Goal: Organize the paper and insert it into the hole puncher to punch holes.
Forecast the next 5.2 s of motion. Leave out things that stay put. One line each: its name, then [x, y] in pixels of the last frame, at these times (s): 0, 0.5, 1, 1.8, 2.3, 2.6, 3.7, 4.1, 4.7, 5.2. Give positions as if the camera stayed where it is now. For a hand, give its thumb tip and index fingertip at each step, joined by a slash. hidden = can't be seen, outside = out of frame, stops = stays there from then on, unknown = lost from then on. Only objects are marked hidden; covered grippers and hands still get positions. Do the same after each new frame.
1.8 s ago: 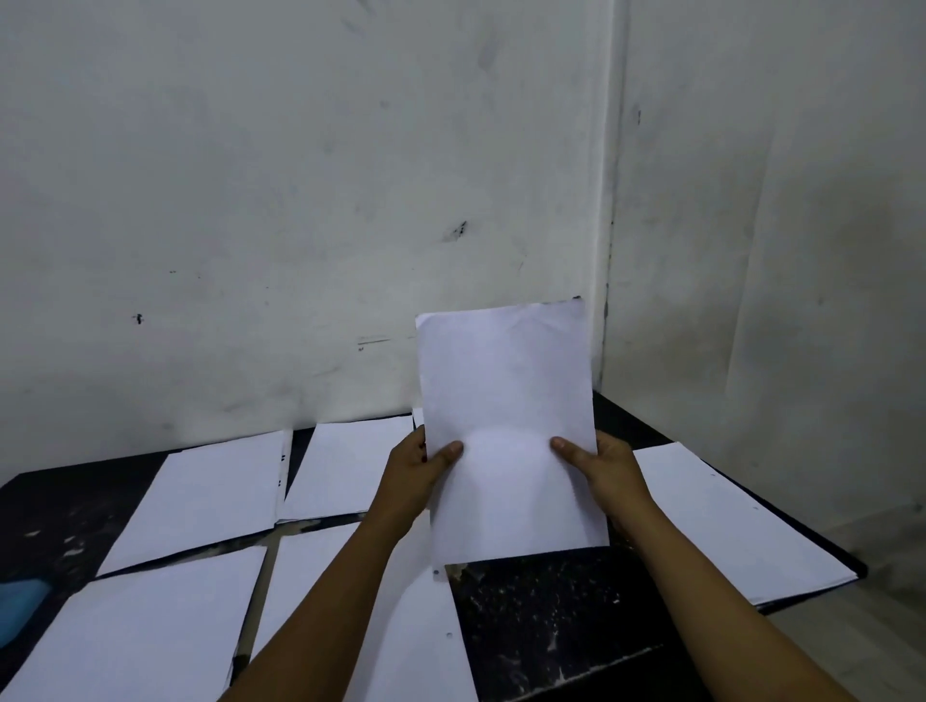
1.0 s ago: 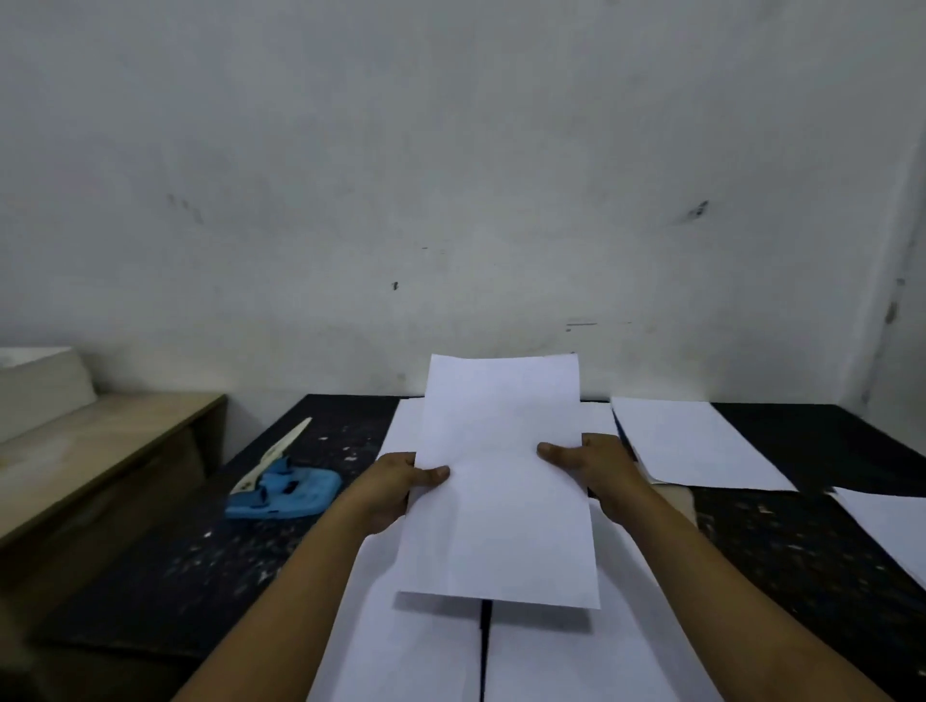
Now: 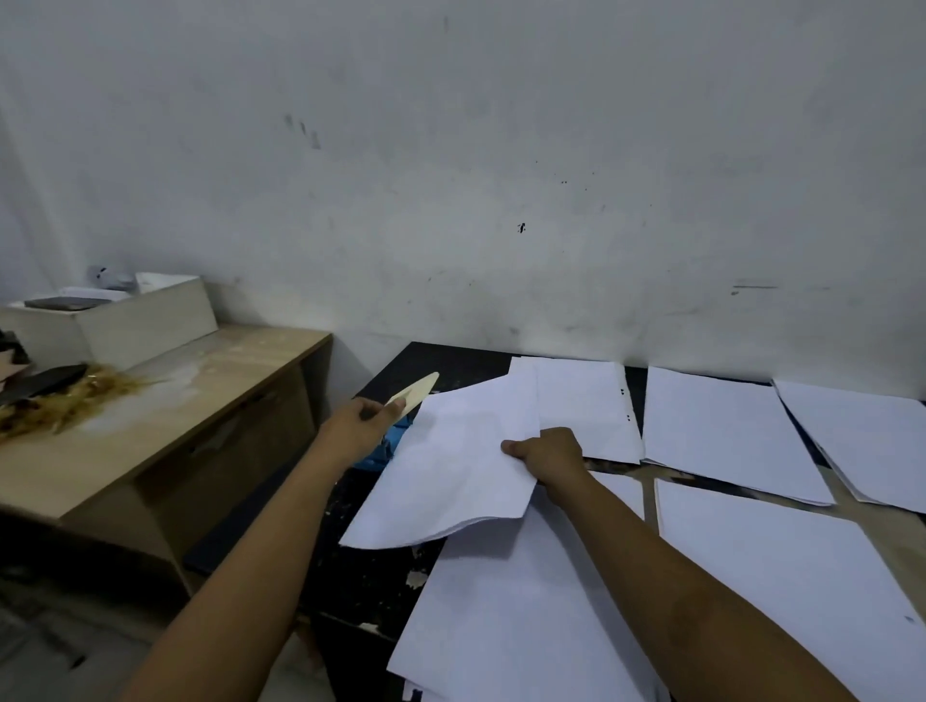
white paper stack: [451, 459] [440, 450] [443, 465] [451, 468] [450, 470] [458, 456] [565, 434] [696, 430] [772, 417] outside
blue hole puncher with cream lever: [383, 439] [384, 438] [384, 440] [379, 440] [380, 438] [387, 425] [444, 456] stops
left hand: [406, 397]/[385, 411] [404, 398]/[375, 416] [434, 363]/[432, 373] [484, 413]/[463, 394] [482, 419]/[463, 400] [458, 349]/[461, 370] [493, 345]/[478, 340] [655, 403]/[644, 387] [734, 411]/[710, 388] [899, 438]/[861, 414]
right hand: [498, 446]/[513, 449] [485, 443]/[504, 448] [484, 444]/[500, 447] [486, 434]/[502, 438] [486, 428]/[504, 439] [488, 432]/[503, 439] [611, 410]/[618, 415] [765, 399]/[761, 398] [866, 429]/[868, 413] outside

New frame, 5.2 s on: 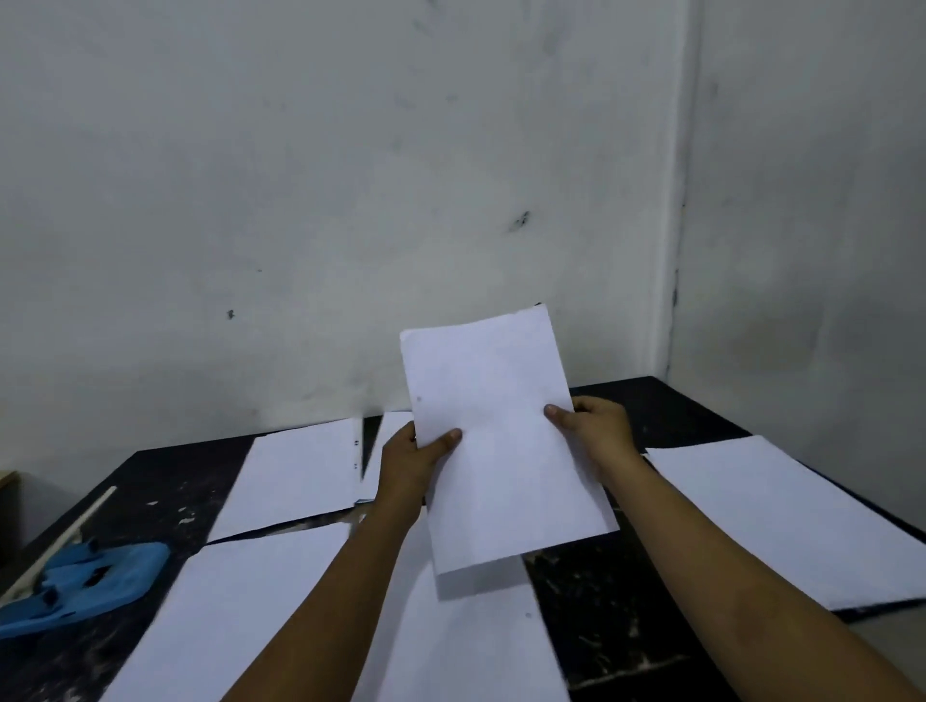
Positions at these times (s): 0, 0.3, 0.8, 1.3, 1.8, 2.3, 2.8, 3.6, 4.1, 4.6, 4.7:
white paper stack: [501, 437] [632, 448] [792, 482] [806, 501] [796, 503] [772, 502] stops
white paper stack: [532, 430] [532, 430] [532, 430] [532, 430] [532, 430] [532, 430] [536, 431] [545, 401] [451, 420] [427, 444] [424, 440]
left hand: [460, 432]/[448, 421] [580, 447]/[564, 438] [705, 496]/[687, 495] [716, 513]/[694, 503] [693, 485]/[666, 488] [513, 443]/[496, 443] [483, 459]/[466, 455] [471, 419]/[456, 447] [415, 421]/[405, 406] [387, 423]/[366, 403] [383, 423]/[365, 407]
right hand: [544, 413]/[549, 415] [669, 421]/[676, 437] [821, 461]/[821, 467] [830, 487]/[834, 489] [805, 479]/[803, 475] [613, 446]/[617, 446] [581, 459]/[601, 448] [607, 436]/[608, 433] [528, 467]/[528, 461] [472, 420]/[474, 406] [470, 418]/[473, 408]

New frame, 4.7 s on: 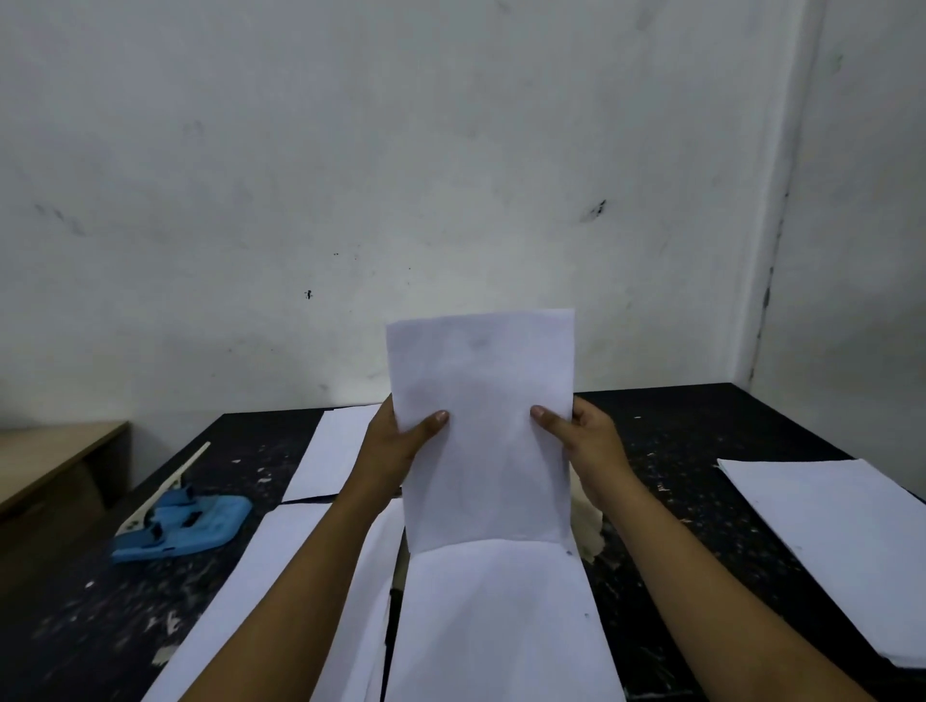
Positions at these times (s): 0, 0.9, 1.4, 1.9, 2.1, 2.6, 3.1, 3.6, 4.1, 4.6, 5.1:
white paper stack: [483, 428] [471, 433] [375, 484] [291, 499] [260, 516] [221, 539] [227, 534] [229, 535] [241, 535] [252, 534] [243, 536]
blue hole puncher with cream lever: [181, 522] [181, 522] [181, 522] [181, 522] [165, 523] stops
left hand: [448, 408]/[431, 391] [435, 437]/[422, 416] [332, 494]/[330, 477] [150, 471]/[148, 496] [134, 459]/[134, 472] [170, 468]/[164, 474] [170, 469]/[167, 472] [211, 420]/[206, 451] [237, 438]/[236, 443] [240, 471]/[249, 453] [260, 481]/[257, 466]
right hand: [534, 410]/[537, 401] [519, 428]/[521, 417] [412, 460]/[417, 456] [328, 487]/[339, 481] [305, 504]/[314, 496] [260, 510]/[279, 511] [263, 504]/[282, 505] [264, 504]/[282, 502] [263, 501]/[286, 499] stops

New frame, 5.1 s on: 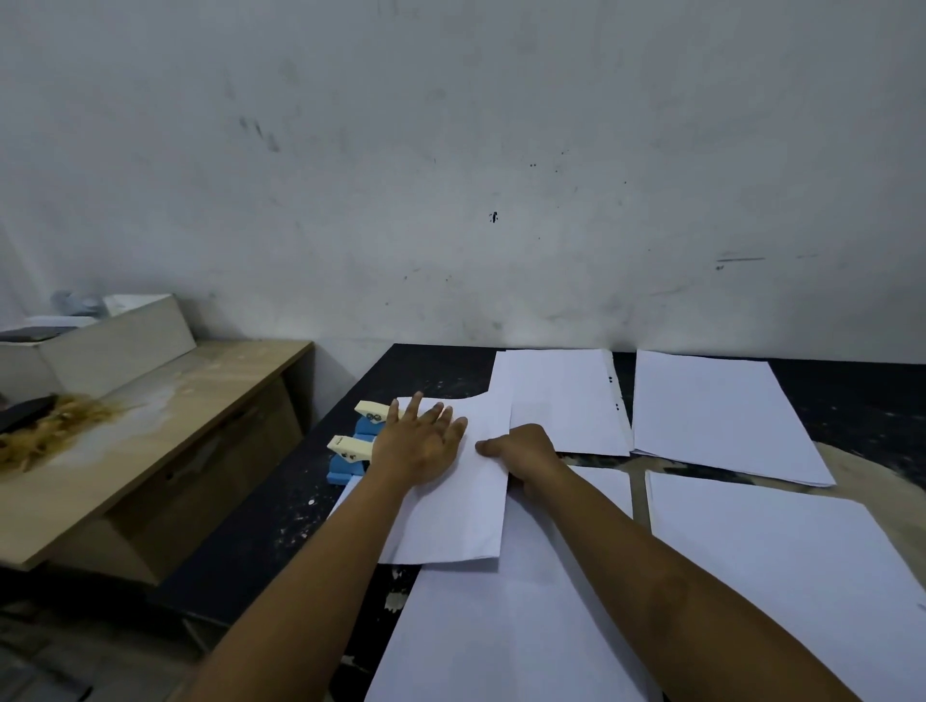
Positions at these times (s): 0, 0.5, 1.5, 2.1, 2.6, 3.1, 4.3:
white paper stack: [438, 478] [432, 465] [547, 434] [769, 419] outside outside outside
blue hole puncher with cream lever: [357, 446] [364, 450] [398, 464] stops
left hand: [459, 425]/[448, 406] [443, 375]/[441, 384] [444, 348]/[439, 346] [713, 400]/[667, 373] outside outside outside
right hand: [467, 447]/[483, 445] [471, 441]/[482, 440] [600, 413]/[603, 409] [851, 391]/[851, 383] outside outside outside

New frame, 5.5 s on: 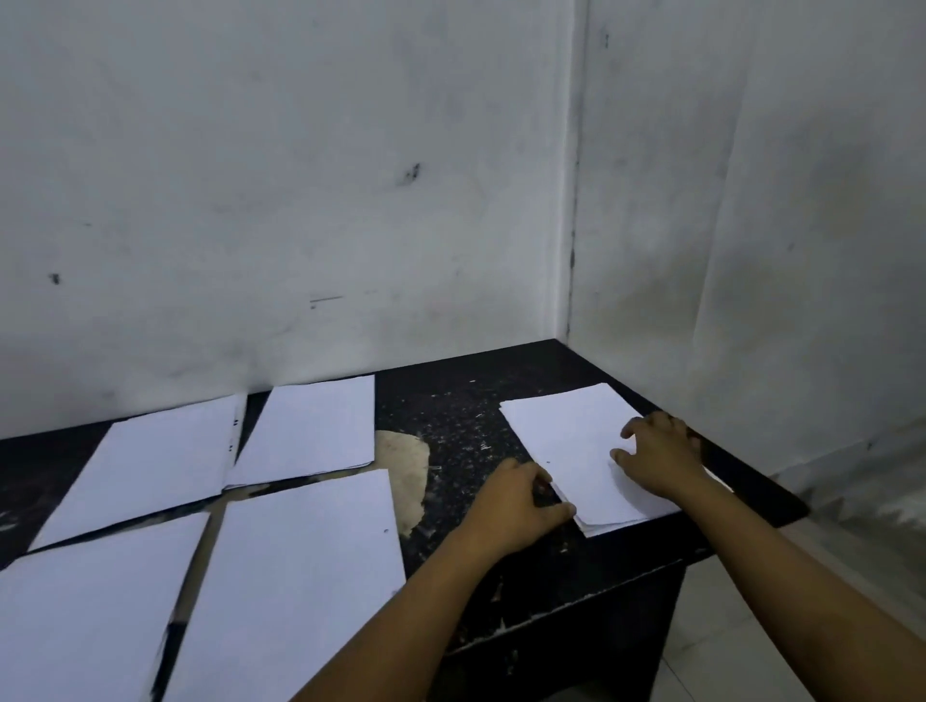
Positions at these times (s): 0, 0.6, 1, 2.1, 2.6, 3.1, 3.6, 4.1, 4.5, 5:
white paper stack: [294, 579] [294, 579] [291, 602] [252, 461] [262, 444] [222, 446] outside outside outside outside
left hand: [575, 507]/[551, 480] [300, 525]/[264, 509] [274, 536]/[223, 507] [219, 400]/[208, 380] [233, 460]/[229, 432] [203, 464]/[197, 440] [11, 557]/[20, 531] outside outside outside
right hand: [613, 448]/[626, 433] [367, 522]/[388, 494] [369, 520]/[388, 495] [367, 449]/[366, 439] [375, 460]/[371, 448] [348, 451]/[347, 442] [156, 475]/[163, 467] [28, 537]/[43, 526] outside outside

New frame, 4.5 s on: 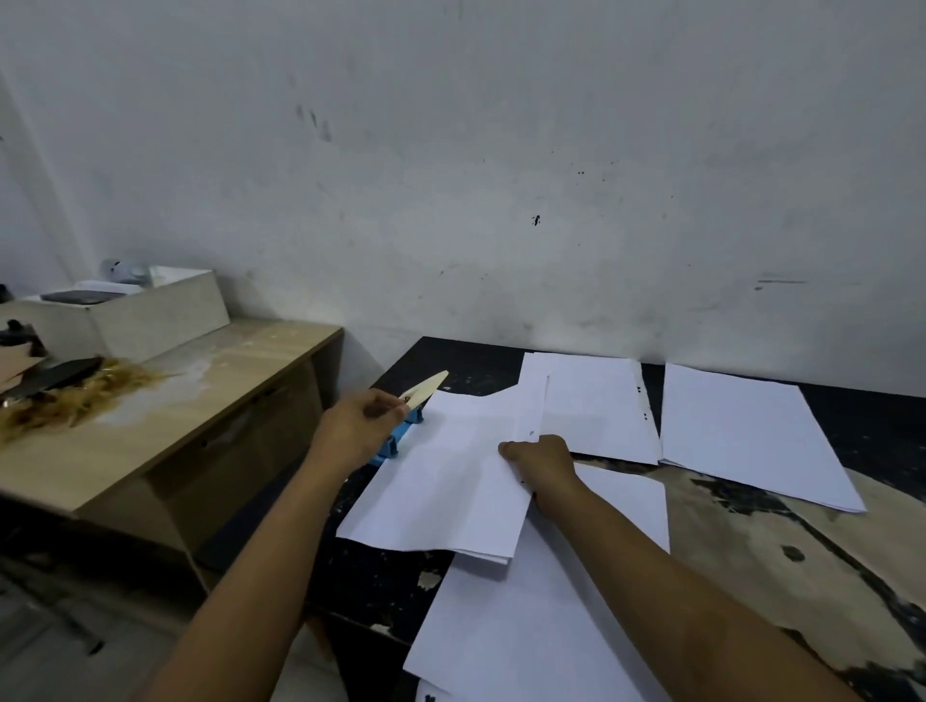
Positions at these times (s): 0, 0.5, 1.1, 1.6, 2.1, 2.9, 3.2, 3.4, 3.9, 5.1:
white paper stack: [451, 469] [448, 467] [451, 468] [456, 472] [453, 474] [455, 474] [458, 467] [477, 464] [608, 455] [833, 436]
left hand: [407, 406]/[401, 406] [402, 396]/[398, 400] [471, 352]/[462, 363] [484, 393]/[488, 383] [499, 425]/[490, 402] [471, 354]/[477, 382] [469, 362]/[468, 386] [471, 363]/[461, 394] [527, 374]/[507, 371] [759, 452]/[719, 417]
right hand: [500, 450]/[504, 448] [494, 447]/[496, 446] [497, 450]/[497, 444] [499, 451]/[496, 446] [510, 441]/[505, 444] [519, 447]/[514, 448] [522, 439]/[514, 438] [541, 435]/[532, 438] [659, 389]/[646, 388] outside/[923, 458]

